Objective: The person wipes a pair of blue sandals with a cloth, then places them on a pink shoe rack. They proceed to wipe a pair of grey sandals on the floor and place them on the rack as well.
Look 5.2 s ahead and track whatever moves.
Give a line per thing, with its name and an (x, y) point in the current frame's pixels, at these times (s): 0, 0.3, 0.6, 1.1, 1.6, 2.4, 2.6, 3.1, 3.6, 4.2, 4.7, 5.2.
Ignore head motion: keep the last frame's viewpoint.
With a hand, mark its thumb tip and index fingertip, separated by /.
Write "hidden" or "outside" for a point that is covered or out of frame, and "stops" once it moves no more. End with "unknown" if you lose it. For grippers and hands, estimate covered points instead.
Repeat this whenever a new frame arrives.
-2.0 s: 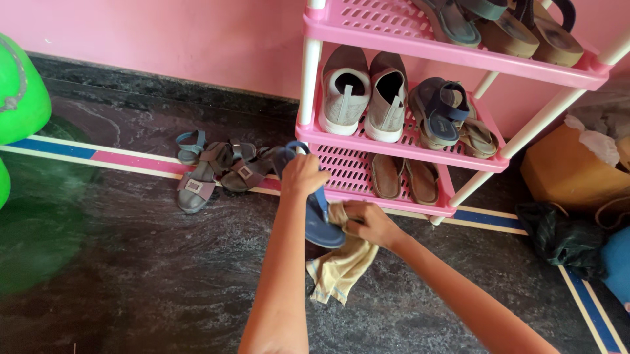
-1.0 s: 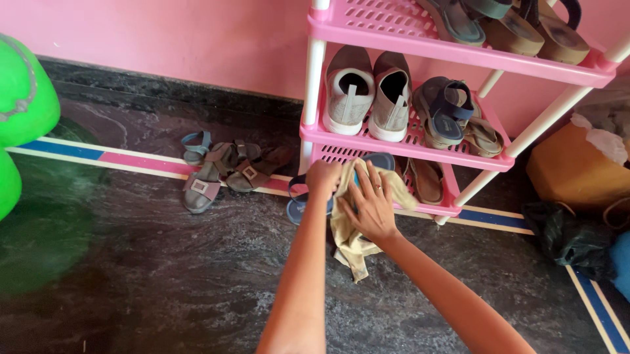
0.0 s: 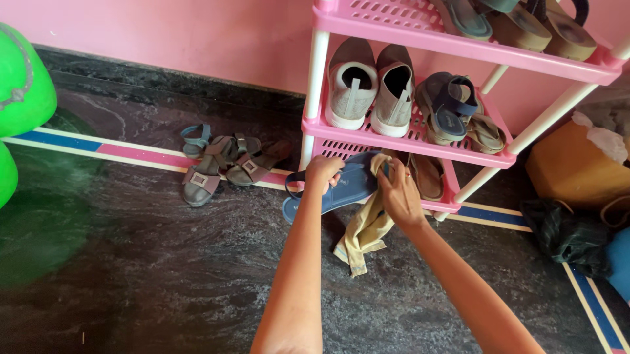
blue sandal: (341, 186) (340, 183) (343, 179) (326, 183) (298, 183) (332, 212) (334, 214) (348, 222) (350, 243) (352, 244) (353, 243) (352, 238)
beige cloth: (367, 224) (344, 241) (350, 241) (367, 236) (366, 239) (372, 242) (373, 249) (363, 271) (361, 292) (367, 290) (366, 289) (362, 283)
left hand: (339, 162)/(338, 168) (343, 165)/(338, 172) (342, 164)/(336, 173) (332, 167)/(321, 166) (321, 165)/(313, 159) (339, 196)/(340, 181) (342, 196)/(340, 187) (360, 193)/(356, 180) (366, 216)/(360, 204) (355, 210)/(350, 205) (356, 209)/(355, 203) (358, 206)/(359, 193)
right hand: (390, 188)/(380, 171) (346, 228)/(338, 202) (359, 220)/(342, 200) (394, 202)/(379, 186) (356, 210)/(349, 195) (348, 203)/(344, 195) (351, 210)/(344, 198) (365, 213)/(361, 203) (369, 232)/(363, 222) (379, 242)/(367, 230) (384, 267)/(369, 252) (379, 242)/(364, 228)

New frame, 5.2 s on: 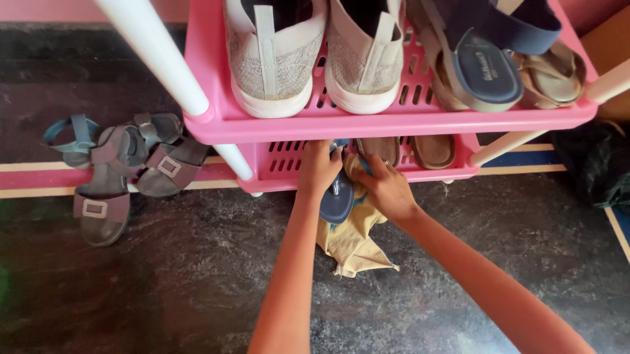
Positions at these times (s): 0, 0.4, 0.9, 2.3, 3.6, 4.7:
blue sandal: (337, 187) (322, 167) (320, 153) (328, 136) (357, 120) (339, 135)
beige cloth: (354, 236) (348, 225) (343, 234) (352, 207) (364, 199) (356, 199)
left hand: (341, 147)/(339, 131) (325, 138)/(325, 123) (319, 131)/(316, 132) (317, 121)/(312, 125) (348, 104)/(331, 123) (331, 125)/(328, 120)
right hand: (370, 186)/(350, 174) (348, 209)/(333, 181) (340, 208)/(326, 192) (378, 185)/(364, 158) (380, 138)/(378, 118) (367, 144)/(369, 127)

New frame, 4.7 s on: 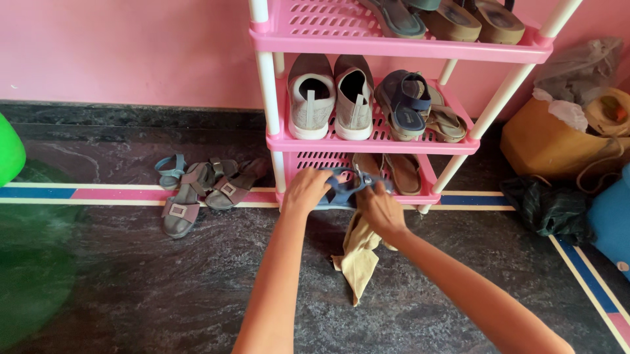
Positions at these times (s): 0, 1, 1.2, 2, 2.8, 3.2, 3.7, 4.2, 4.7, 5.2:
blue sandal: (342, 192) (324, 193) (315, 183) (321, 203) (324, 211) (334, 222) (330, 226) (332, 217) (322, 201) (309, 186)
beige cloth: (358, 251) (352, 257) (362, 261) (372, 261) (358, 255) (354, 269) (355, 271) (360, 266) (362, 257) (353, 265)
left hand: (335, 183)/(333, 180) (326, 166)/(307, 173) (314, 164)/(292, 174) (324, 171)/(310, 180) (321, 196)/(321, 205) (341, 206)/(334, 213) (327, 210)/(325, 187) (331, 218)/(330, 194) (324, 191)/(323, 182) (316, 187)/(320, 173)
right hand: (365, 201)/(366, 188) (369, 221)/(356, 202) (386, 220)/(378, 200) (399, 219)/(388, 205) (346, 205)/(351, 214) (339, 220)/(348, 219) (345, 230)/(346, 213) (353, 212)/(340, 195) (357, 210)/(364, 193) (336, 232)/(330, 210)

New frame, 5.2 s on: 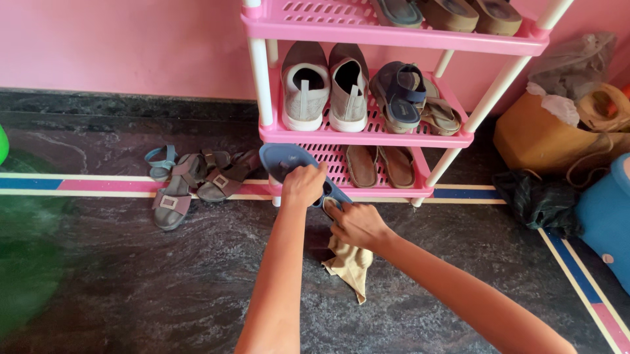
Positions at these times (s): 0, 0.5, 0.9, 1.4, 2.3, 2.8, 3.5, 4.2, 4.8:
blue sandal: (307, 179) (309, 179) (308, 179) (312, 178) (304, 176) (283, 184) (295, 176) (301, 168) (304, 173)
beige cloth: (350, 260) (348, 260) (350, 260) (347, 257) (351, 254) (362, 254) (345, 277) (332, 250) (335, 254)
left hand: (314, 180)/(318, 166) (318, 179)/(321, 169) (316, 173)/(317, 163) (319, 169)/(319, 161) (318, 171)/(315, 169) (295, 173)/(292, 171) (310, 165)/(306, 164) (322, 162)/(319, 159) (323, 169)/(321, 168)
right hand: (334, 226)/(329, 203) (333, 230)/(323, 207) (341, 243)/(330, 225) (346, 231)/(340, 206) (357, 219)/(357, 199) (375, 225)/(360, 196) (339, 251)/(330, 244) (331, 201)/(324, 194) (337, 207)/(332, 200)

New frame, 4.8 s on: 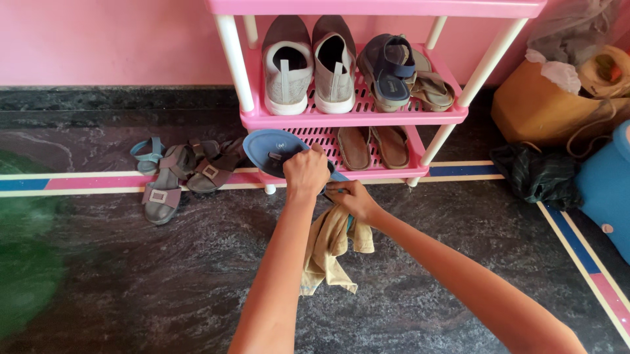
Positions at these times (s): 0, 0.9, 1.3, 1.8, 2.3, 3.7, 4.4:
blue sandal: (295, 163) (286, 158) (289, 155) (288, 156) (294, 160) (309, 165) (307, 166)
beige cloth: (332, 243) (358, 242) (343, 244) (339, 235) (352, 239) (347, 241) (342, 232)
left hand: (315, 158)/(313, 157) (301, 145)/(297, 145) (307, 147)/(303, 145) (307, 148)/(303, 147) (312, 151)/(308, 150) (320, 152)/(314, 151) (326, 158)/(319, 158)
right hand: (331, 195)/(327, 189) (390, 197)/(386, 180) (329, 194)/(324, 175) (352, 187)/(348, 165) (358, 190)/(348, 171) (344, 207)/(346, 173) (358, 190)/(363, 160)

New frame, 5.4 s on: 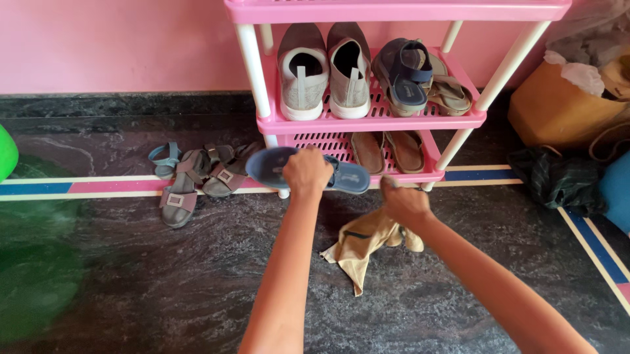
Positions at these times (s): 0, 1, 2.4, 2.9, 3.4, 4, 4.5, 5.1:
blue sandal: (307, 171) (316, 183) (315, 187) (336, 169) (340, 171) (349, 159) (333, 173) (333, 159)
beige cloth: (364, 239) (358, 223) (384, 190) (350, 230) (344, 215) (344, 243) (360, 215) (338, 282)
left hand: (323, 163)/(311, 159) (313, 160)/(309, 163) (311, 173)/(303, 173) (328, 159)/(328, 156) (332, 162)/(332, 160) (337, 145)/(338, 152) (326, 160)/(328, 167) (324, 149)/(325, 158)
right hand: (389, 194)/(390, 179) (366, 187)/(367, 157) (410, 161)/(434, 136) (326, 260)/(326, 256) (369, 179)/(361, 156) (330, 260)/(321, 247) (397, 179)/(393, 168) (330, 264)/(309, 254)

